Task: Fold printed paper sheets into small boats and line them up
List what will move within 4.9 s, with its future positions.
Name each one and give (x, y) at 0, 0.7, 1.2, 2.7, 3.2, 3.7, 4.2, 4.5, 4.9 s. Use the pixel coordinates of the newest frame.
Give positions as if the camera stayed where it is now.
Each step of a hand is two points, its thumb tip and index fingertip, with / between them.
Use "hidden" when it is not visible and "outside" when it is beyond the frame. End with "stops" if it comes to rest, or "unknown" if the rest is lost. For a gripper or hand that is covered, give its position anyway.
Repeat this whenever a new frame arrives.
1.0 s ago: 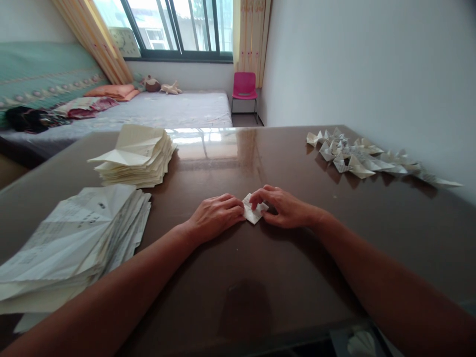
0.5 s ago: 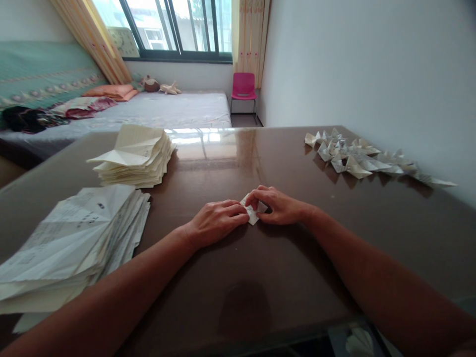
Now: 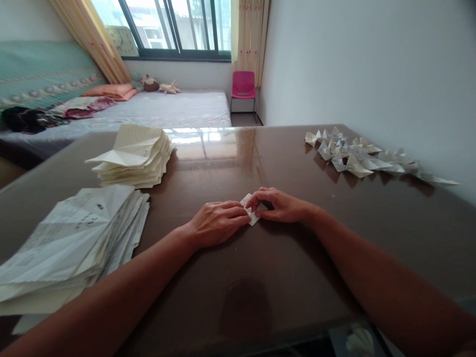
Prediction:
left hand: (242, 224)/(251, 221) (243, 223)/(248, 221) (243, 219)/(251, 213) (241, 214)/(244, 213) (241, 201)/(243, 197) (239, 201)/(242, 197) (242, 209)/(245, 202) (241, 206)/(244, 206) (240, 203)/(246, 198)
right hand: (259, 215)/(248, 211) (254, 216)/(251, 216) (255, 213)/(252, 214) (256, 212)/(253, 213) (251, 197)/(252, 195) (262, 205)/(260, 200) (262, 211)/(260, 208) (258, 207)/(258, 210) (257, 204)/(259, 203)

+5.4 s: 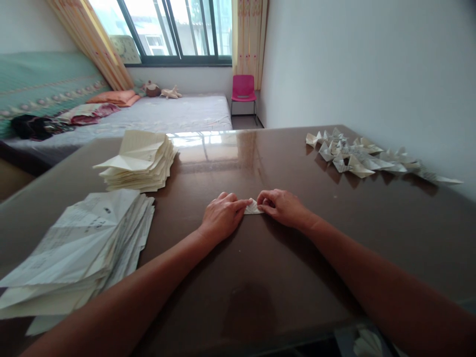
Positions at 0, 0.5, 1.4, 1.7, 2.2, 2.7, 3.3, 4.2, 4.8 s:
left hand: (246, 208)/(252, 202) (247, 220)/(251, 212) (239, 219)/(241, 216) (243, 219)/(248, 211) (247, 218)/(253, 207) (253, 216)/(251, 201) (251, 216)/(252, 201) (250, 215)/(256, 196) (251, 213)/(255, 191)
right hand: (260, 207)/(260, 207) (265, 210)/(253, 211) (273, 212)/(269, 214) (264, 217)/(257, 212) (256, 214)/(251, 196) (251, 219)/(249, 199) (255, 219)/(250, 199) (256, 219)/(248, 205) (255, 211)/(250, 206)

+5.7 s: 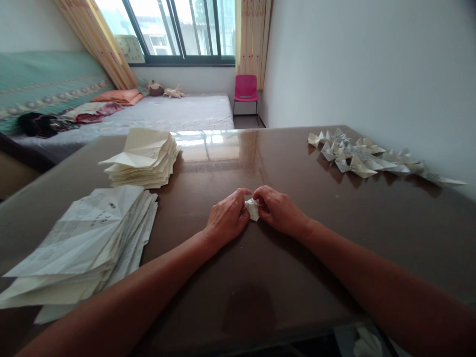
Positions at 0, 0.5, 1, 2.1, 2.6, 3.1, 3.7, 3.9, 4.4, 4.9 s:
left hand: (245, 209)/(250, 196) (244, 210)/(248, 201) (243, 216)/(244, 217) (249, 228)/(254, 217) (251, 229)/(255, 211) (255, 230)/(255, 215) (254, 228)/(256, 214) (254, 230)/(256, 216) (251, 224)/(253, 220) (250, 220)/(254, 213)
right hand: (261, 208)/(256, 203) (258, 209)/(256, 205) (264, 210)/(257, 211) (260, 214)/(247, 207) (264, 211)/(247, 206) (263, 211)/(247, 206) (264, 211)/(248, 205) (265, 210)/(249, 211) (262, 208)/(250, 208) (258, 211)/(249, 202)

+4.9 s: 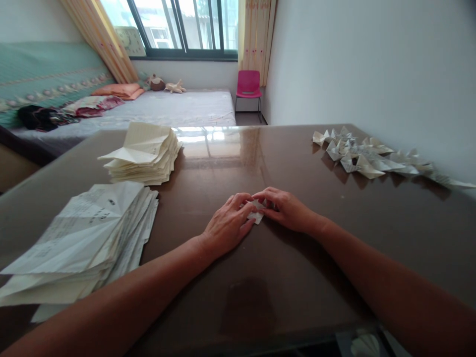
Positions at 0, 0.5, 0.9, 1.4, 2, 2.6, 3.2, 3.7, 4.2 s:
small folded printed paper boat: (257, 213) (259, 218) (259, 221) (260, 220) (257, 225) (257, 226) (256, 210) (253, 203) (257, 197)
left hand: (253, 220)/(257, 213) (252, 220)/(261, 215) (253, 221)/(262, 217) (252, 222)/(263, 218) (251, 218)/(257, 205) (253, 220)/(250, 220) (251, 208)/(252, 211) (243, 197)/(240, 200) (241, 200)/(241, 201)
right hand: (261, 211)/(252, 201) (262, 210)/(255, 207) (262, 211)/(256, 210) (262, 212)/(256, 210) (260, 223)/(255, 212) (262, 221)/(261, 219) (262, 209)/(262, 209) (269, 201)/(271, 200) (282, 198)/(273, 191)

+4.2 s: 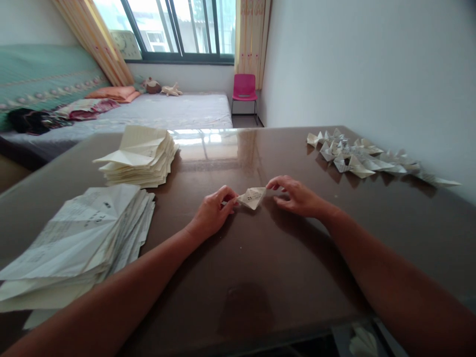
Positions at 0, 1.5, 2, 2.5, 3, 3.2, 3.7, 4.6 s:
small folded printed paper boat: (253, 197) (252, 207) (254, 203) (255, 202) (255, 203) (256, 203) (254, 203) (254, 207)
left hand: (237, 200)/(237, 202) (251, 214)/(249, 208) (252, 208)/(249, 213) (254, 216)/(251, 220) (254, 214)/(251, 225) (254, 215)/(249, 226) (249, 211)/(245, 223) (243, 207)/(246, 205)
right hand: (278, 198)/(268, 191) (256, 209)/(262, 209) (258, 211)/(257, 199) (256, 211)/(258, 210) (257, 209)/(258, 213) (256, 210)/(260, 213) (259, 204)/(262, 206) (260, 211)/(256, 207)

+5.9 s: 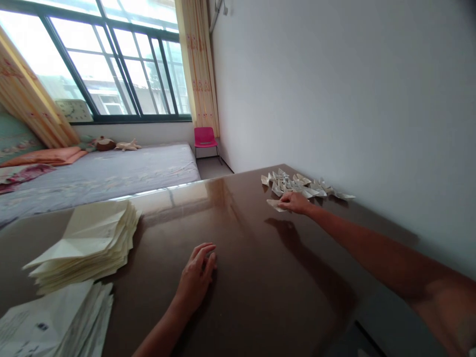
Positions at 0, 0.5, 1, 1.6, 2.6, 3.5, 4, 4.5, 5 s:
small folded printed paper boat: (277, 205) (261, 180) hidden hidden hidden hidden hidden hidden hidden
left hand: (216, 255)/(218, 250) (216, 256)/(220, 252) (215, 256)/(220, 255) (217, 270)/(225, 265) outside/(52, 340) outside/(46, 350) (75, 335)/(40, 356) (63, 332)/(41, 351) (68, 336)/outside
right hand: (278, 204)/(279, 206) (260, 181)/(263, 181) unknown

